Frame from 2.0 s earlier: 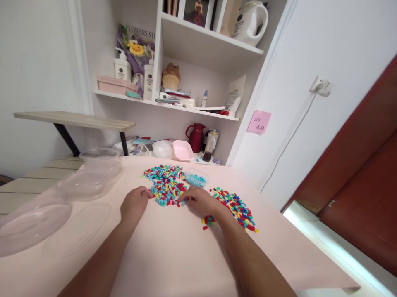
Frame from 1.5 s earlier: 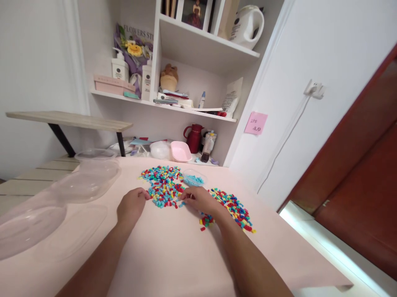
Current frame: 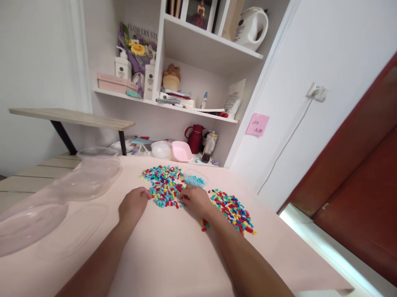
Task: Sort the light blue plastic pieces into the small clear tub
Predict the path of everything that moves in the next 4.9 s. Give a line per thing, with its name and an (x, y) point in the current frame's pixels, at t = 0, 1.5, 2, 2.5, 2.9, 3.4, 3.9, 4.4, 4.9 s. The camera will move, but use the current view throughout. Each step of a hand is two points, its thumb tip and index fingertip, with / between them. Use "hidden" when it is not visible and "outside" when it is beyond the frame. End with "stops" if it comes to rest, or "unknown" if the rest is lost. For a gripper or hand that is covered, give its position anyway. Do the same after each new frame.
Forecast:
right hand: (183, 199)/(180, 199) (203, 173)/(202, 170) (190, 191)/(184, 190) (179, 204)/(175, 201) (184, 203)/(182, 203) (179, 207)/(176, 208) (168, 210)/(175, 208) (195, 179)/(193, 174) (187, 191)/(180, 191)

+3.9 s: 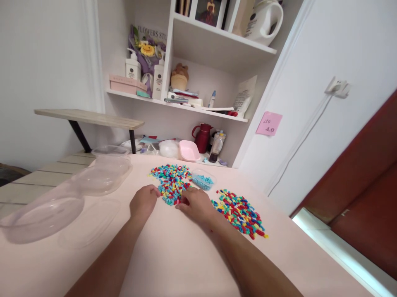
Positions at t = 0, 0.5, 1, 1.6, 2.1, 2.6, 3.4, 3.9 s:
right hand: (177, 208)/(184, 206) (204, 178)/(202, 173) (195, 190)/(189, 190) (190, 196)/(185, 197) (210, 173)/(207, 169) (192, 194)/(190, 195) (196, 191)/(187, 185) (199, 194)/(189, 192)

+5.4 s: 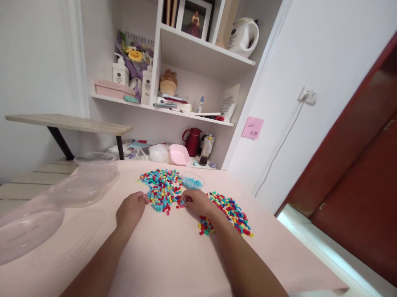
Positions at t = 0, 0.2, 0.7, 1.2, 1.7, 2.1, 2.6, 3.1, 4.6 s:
light blue plastic piece: (182, 200) (183, 201) (183, 201) (198, 175) hidden hidden hidden hidden hidden
light blue plastic piece: hidden hidden hidden hidden hidden (180, 202) (194, 178) hidden hidden
right hand: (187, 206)/(183, 203) (186, 208)/(182, 205) (185, 206)/(181, 206) (200, 178)/(198, 173) (190, 196)/(186, 197) (184, 207)/(181, 206) (195, 180)/(193, 180) (192, 185)/(190, 185) (181, 203)/(176, 202)

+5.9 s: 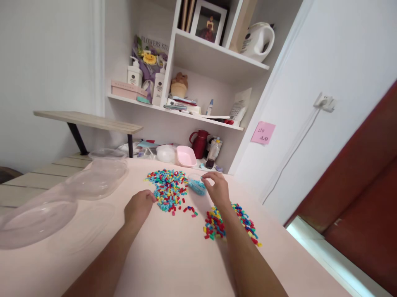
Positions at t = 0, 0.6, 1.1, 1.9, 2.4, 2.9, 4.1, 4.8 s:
light blue plastic piece: hidden hidden hidden (182, 208) (197, 182) hidden hidden hidden
right hand: (203, 181)/(201, 180) (184, 202)/(177, 201) (186, 205)/(178, 206) (184, 213)/(182, 206) (197, 186)/(195, 185) (197, 188)/(192, 187) (182, 209)/(176, 203) (186, 204)/(181, 201)

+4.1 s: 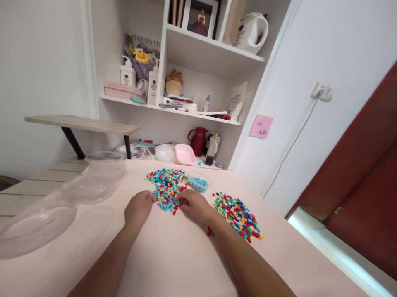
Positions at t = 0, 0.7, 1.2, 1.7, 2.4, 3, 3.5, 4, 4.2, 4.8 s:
light blue plastic piece: hidden hidden (181, 203) (200, 173) hidden hidden hidden hidden hidden hidden
light blue plastic piece: hidden hidden hidden hidden hidden hidden hidden (184, 201) (198, 178) hidden
right hand: (182, 208)/(176, 202) (186, 202)/(182, 200) (186, 206)/(181, 203) (202, 178)/(199, 175) (182, 203)/(176, 200) (182, 202)/(174, 201) (184, 208)/(182, 203) (187, 202)/(185, 201) (200, 181)/(197, 178) (186, 201)/(180, 195)

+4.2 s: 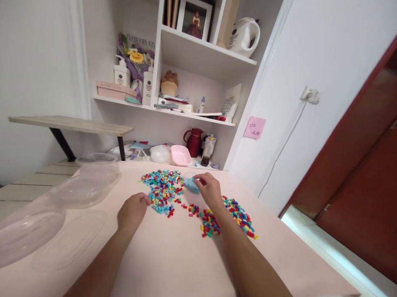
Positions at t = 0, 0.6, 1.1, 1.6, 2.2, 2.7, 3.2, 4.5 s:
left hand: (144, 203)/(150, 205) (143, 203)/(150, 205) (143, 203)/(149, 205) (144, 203)/(149, 204) (143, 203)/(150, 205) (143, 203)/(150, 204) (143, 203)/(150, 205) (147, 218)/(160, 204)
right hand: (195, 182)/(193, 179) (181, 203)/(175, 197) (183, 205)/(178, 200) (197, 210)/(194, 208) (160, 220)/(158, 205) (175, 206)/(165, 199) (186, 200)/(181, 196) (187, 200)/(181, 199)

